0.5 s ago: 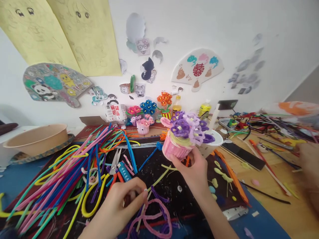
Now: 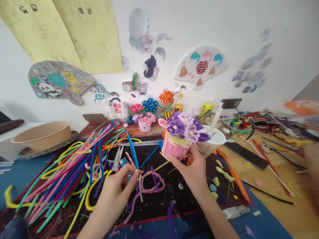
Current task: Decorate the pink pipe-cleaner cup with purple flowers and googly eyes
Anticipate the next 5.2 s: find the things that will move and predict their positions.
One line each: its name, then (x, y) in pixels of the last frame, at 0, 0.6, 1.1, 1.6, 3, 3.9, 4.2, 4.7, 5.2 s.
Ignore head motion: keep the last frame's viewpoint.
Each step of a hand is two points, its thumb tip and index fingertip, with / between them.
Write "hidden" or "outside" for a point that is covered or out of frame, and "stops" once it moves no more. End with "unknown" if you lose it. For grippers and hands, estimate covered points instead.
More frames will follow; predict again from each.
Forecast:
pink pipe-cleaner cup with purple flowers: (178, 139) (178, 141) (173, 143) (155, 151) (152, 156) stops
looped pink pipe cleaner: (149, 186) (158, 200) stops
left hand: (140, 172)/(138, 177) (138, 178)/(135, 186) (140, 178)/(137, 187) (143, 182)/(141, 191) (145, 183)/(142, 189) (144, 182)/(141, 187) (142, 182)/(141, 188) stops
right hand: (170, 155)/(178, 146) (170, 156)/(177, 147) (166, 158)/(172, 149) (152, 166)/(158, 153) (183, 212)/(183, 224) (219, 197)/(210, 182) (220, 194)/(210, 185) (201, 193)/(200, 190) (180, 165)/(176, 163)

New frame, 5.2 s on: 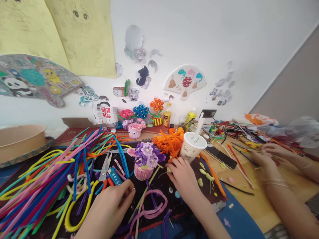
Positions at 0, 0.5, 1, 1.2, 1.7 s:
left hand: (133, 189)/(133, 197) (134, 188)/(135, 195) (134, 184)/(138, 190) (134, 187)/(140, 187) (138, 191)/(142, 185)
right hand: (171, 170)/(167, 168) (181, 167)/(178, 165) (138, 186)/(136, 192) (140, 183)/(137, 194) (142, 184)/(141, 190)

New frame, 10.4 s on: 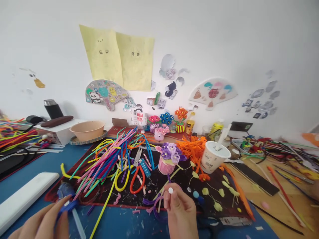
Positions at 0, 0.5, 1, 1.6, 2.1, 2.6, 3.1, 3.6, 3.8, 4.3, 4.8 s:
pink pipe-cleaner cup with purple flowers: (168, 160) (168, 160) (168, 158) (172, 153) (172, 151) (168, 151) (168, 151) (168, 150) (168, 151) (169, 151) (171, 152)
googly eye: (170, 191) (200, 188) (198, 181) (193, 170) hidden hidden hidden (172, 158) stops
right hand: (171, 193)/(164, 189) (202, 188)/(194, 183) (198, 182)/(192, 180) (193, 171)/(188, 167) (182, 166)/(178, 159) (175, 162)/(172, 158) (173, 159)/(172, 156) (172, 158)/(178, 156) (177, 157)/(182, 152) (174, 158)/(180, 149) (172, 159)/(177, 148)

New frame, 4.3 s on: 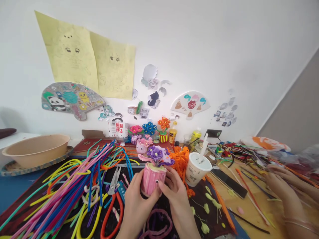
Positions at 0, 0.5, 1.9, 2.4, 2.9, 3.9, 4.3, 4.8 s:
right hand: (160, 182)/(166, 168) (158, 184)/(163, 167) (159, 184)/(163, 166) (159, 183)/(163, 166) (159, 183)/(163, 167) (160, 191)/(162, 169) (160, 194)/(162, 170) (158, 189)/(159, 167)

